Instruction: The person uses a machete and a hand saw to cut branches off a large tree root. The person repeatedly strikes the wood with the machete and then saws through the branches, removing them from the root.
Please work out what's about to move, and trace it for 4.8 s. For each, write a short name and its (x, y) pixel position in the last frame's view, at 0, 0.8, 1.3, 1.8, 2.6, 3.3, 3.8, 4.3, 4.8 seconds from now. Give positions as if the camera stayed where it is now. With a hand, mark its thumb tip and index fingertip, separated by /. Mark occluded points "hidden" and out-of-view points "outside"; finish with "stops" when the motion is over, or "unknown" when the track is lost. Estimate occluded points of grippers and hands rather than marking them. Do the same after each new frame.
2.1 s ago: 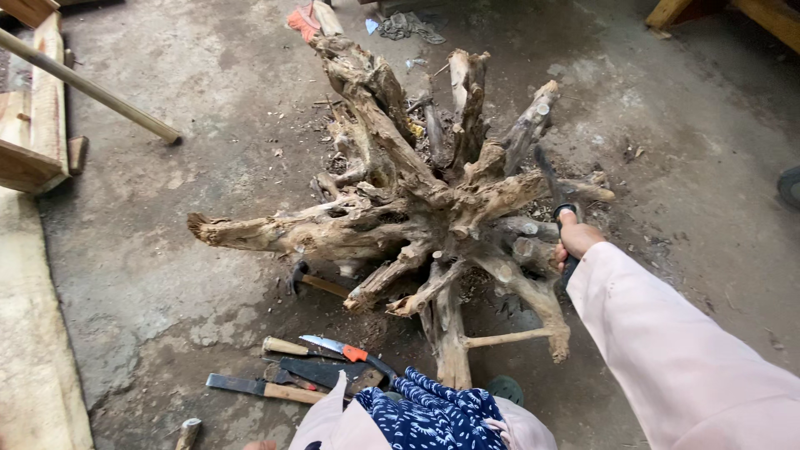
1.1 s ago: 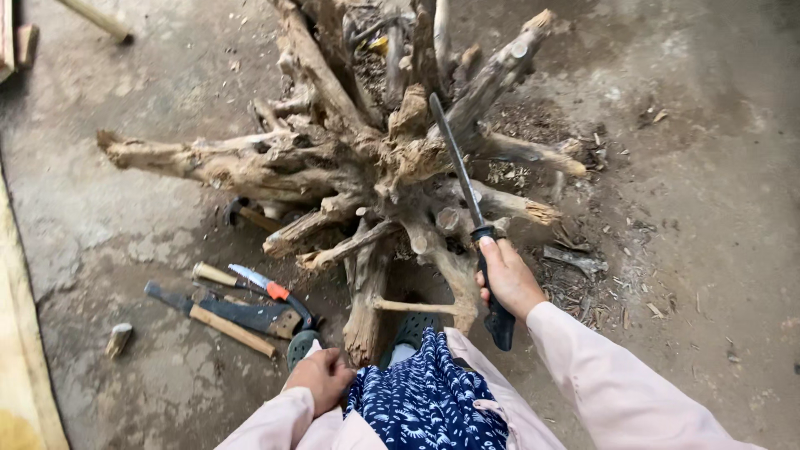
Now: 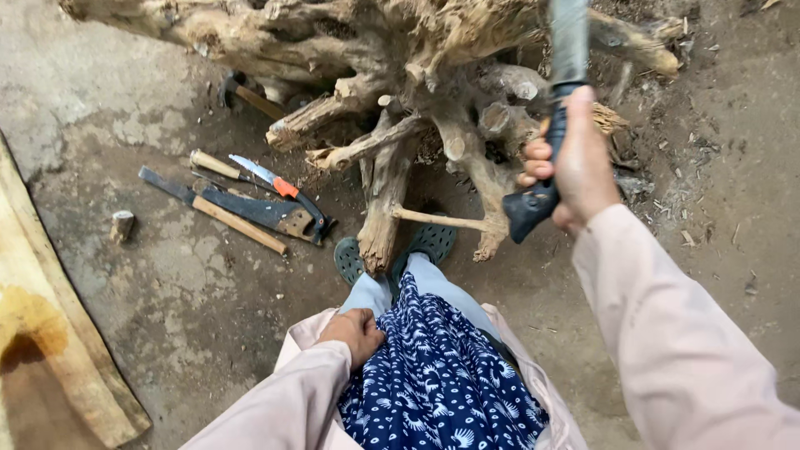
machete with black handle: (569, 69) (576, 97) (601, 89) (583, 40) (537, 78) (566, 58) (543, 61) (452, 99) (582, 47)
left hand: (377, 335)/(367, 337) (385, 341)/(378, 343) (382, 333)/(373, 334) (377, 329)/(371, 331) (390, 337)/(383, 336) (387, 342)/(384, 339) (408, 326)/(395, 328) (446, 281)/(433, 298) (471, 263)/(461, 269)
right hand: (594, 89)/(552, 130) (611, 25)/(570, 55) (640, 44)/(596, 65) (605, 50)/(574, 85) (561, 81)/(532, 106) (604, 66)/(559, 104) (566, 62)/(521, 106) (487, 120)/(464, 162) (581, 55)/(545, 94)

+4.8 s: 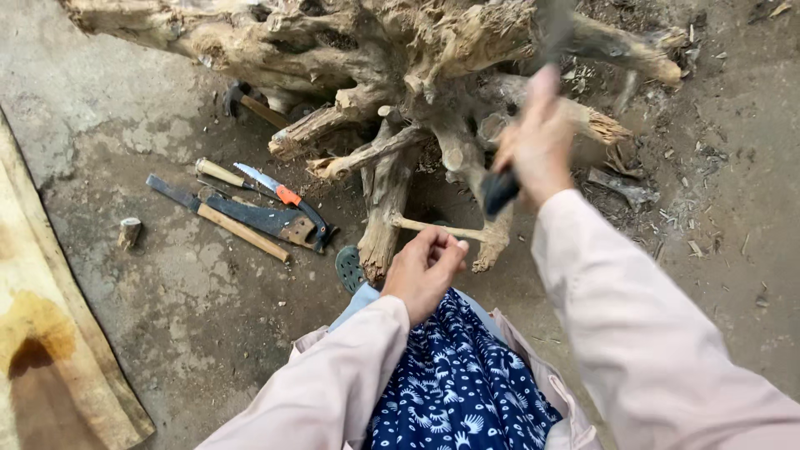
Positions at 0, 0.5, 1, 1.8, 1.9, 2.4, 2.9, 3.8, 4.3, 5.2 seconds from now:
machete with black handle: (550, 53) (600, 61) (586, 54) (583, 41) (519, 66) (517, 66) (511, 65) (419, 81) (435, 102) (544, 115)
left hand: (461, 246)/(453, 253) (451, 247)/(444, 245) (470, 207)/(461, 200) (452, 217)/(446, 214) (449, 216)/(444, 213) (450, 215)/(446, 213) (440, 224)/(441, 223) (392, 253)/(395, 252) (371, 248)/(376, 245) (365, 250)/(369, 249)
right hand: (549, 59)/(521, 94) (630, 34)/(583, 78) (629, 32)/(575, 72) (577, 45)/(537, 88) (533, 63)/(505, 99) (536, 60)/(514, 99) (525, 77)/(505, 116) (428, 134)/(453, 130) (440, 153)/(466, 153) (535, 150)/(556, 158)

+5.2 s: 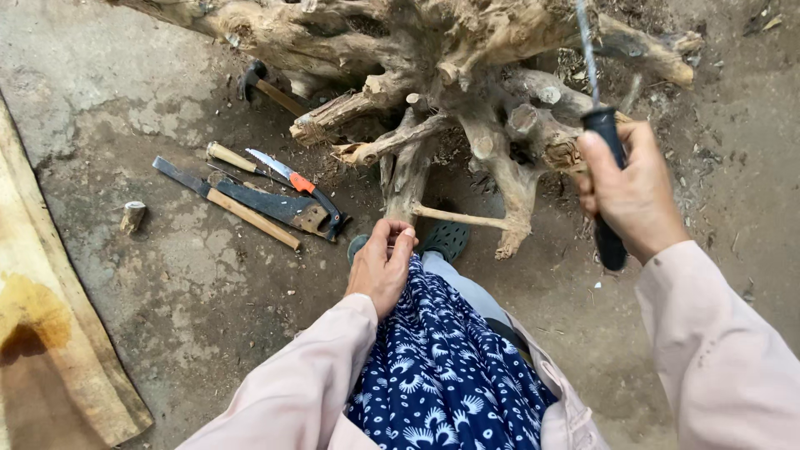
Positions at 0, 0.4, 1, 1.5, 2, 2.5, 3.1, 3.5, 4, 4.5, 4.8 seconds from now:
machete with black handle: (596, 100) (700, 80) (711, 48) (646, 28) (601, 36) (605, 53) (565, 46) (588, 41) (600, 56) (555, 61) (633, 58)
left hand: (407, 230)/(406, 230) (416, 241)/(414, 244) (456, 284)/(444, 289) (453, 285)/(442, 293) (447, 264)/(439, 275) (451, 260)/(441, 271) (452, 258)/(441, 268) (456, 260)/(446, 271) (464, 259)/(453, 268) (470, 255)/(460, 267) (477, 248)/(468, 262)
right hand: (588, 133)/(603, 143) (738, 40)/(684, 72) (680, 46)/(647, 75) (606, 47)/(592, 68) (572, 46)/(566, 64) (619, 73)/(595, 102) (564, 65)/(546, 95) (588, 57)/(580, 85) (596, 78)/(585, 108) (543, 78)/(540, 108) (629, 33)/(609, 54)

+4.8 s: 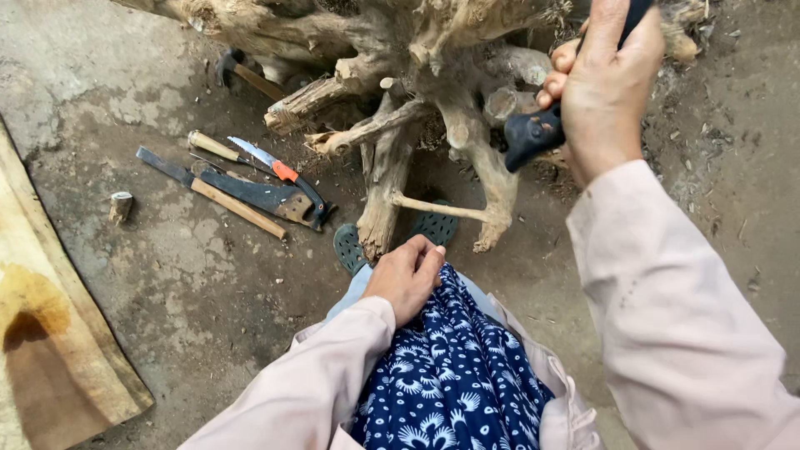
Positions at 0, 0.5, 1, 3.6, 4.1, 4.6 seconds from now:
machete with black handle: (600, 37) (549, 13) (562, 21) (341, 41) stops
orange and black folding pruning saw: (284, 171) (284, 171) (284, 171) (284, 171) (279, 165) (269, 160)
left hand: (441, 248)/(435, 261) (443, 249)/(439, 251) (442, 227)/(438, 230) (402, 340)/(386, 346) unknown
right hand: (599, 7)/(581, 32) (524, 25)/(532, 42) (566, 46)/(552, 77) (281, 183)/(285, 171) (285, 190)/(294, 168) (278, 171)/(286, 185)

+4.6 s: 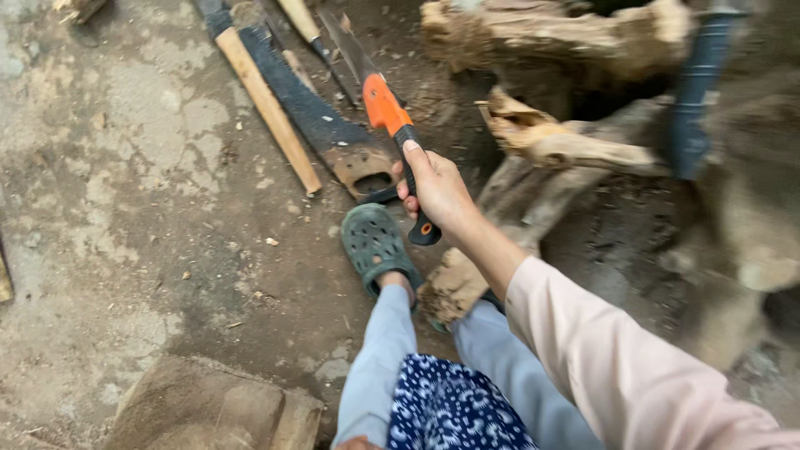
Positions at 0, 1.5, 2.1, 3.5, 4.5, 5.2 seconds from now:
orange and black folding pruning saw: (385, 105) outside outside outside outside outside
right hand: (399, 139)/(394, 164) outside outside outside outside outside

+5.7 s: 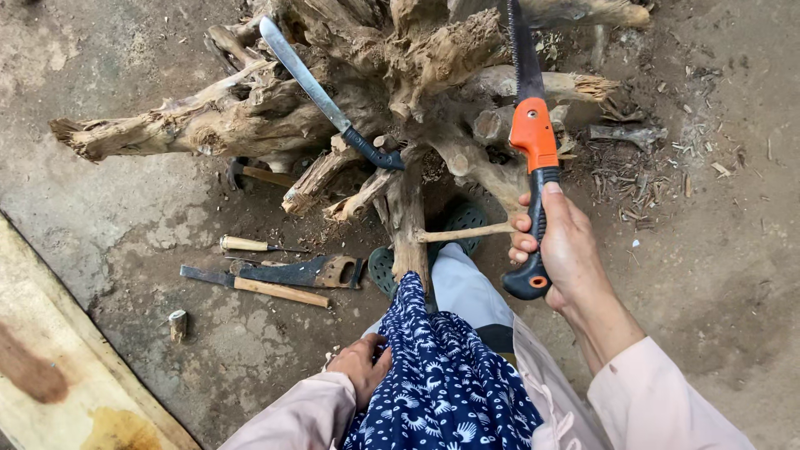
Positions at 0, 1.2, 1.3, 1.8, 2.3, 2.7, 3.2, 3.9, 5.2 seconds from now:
orange and black folding pruning saw: (534, 131) (520, 122) (520, 111) (513, 78) (507, 57) (510, 70) (510, 62) (529, 140) (521, 154)
left hand: (390, 351)/(380, 341) (403, 348)/(390, 337) (403, 347)/(390, 337) (403, 342)/(391, 334) (400, 344)/(388, 333) (404, 343)/(390, 334) (402, 343)/(390, 334) (406, 347)/(395, 337) (409, 346)/(399, 338)
right hand: (553, 185)/(526, 201) (532, 160)/(517, 185) (528, 147)/(513, 176) (521, 127)/(506, 156) (514, 111)/(502, 141) (514, 118)/(504, 151) (517, 117)/(508, 146) (545, 188)/(536, 213) (534, 190)/(523, 217)

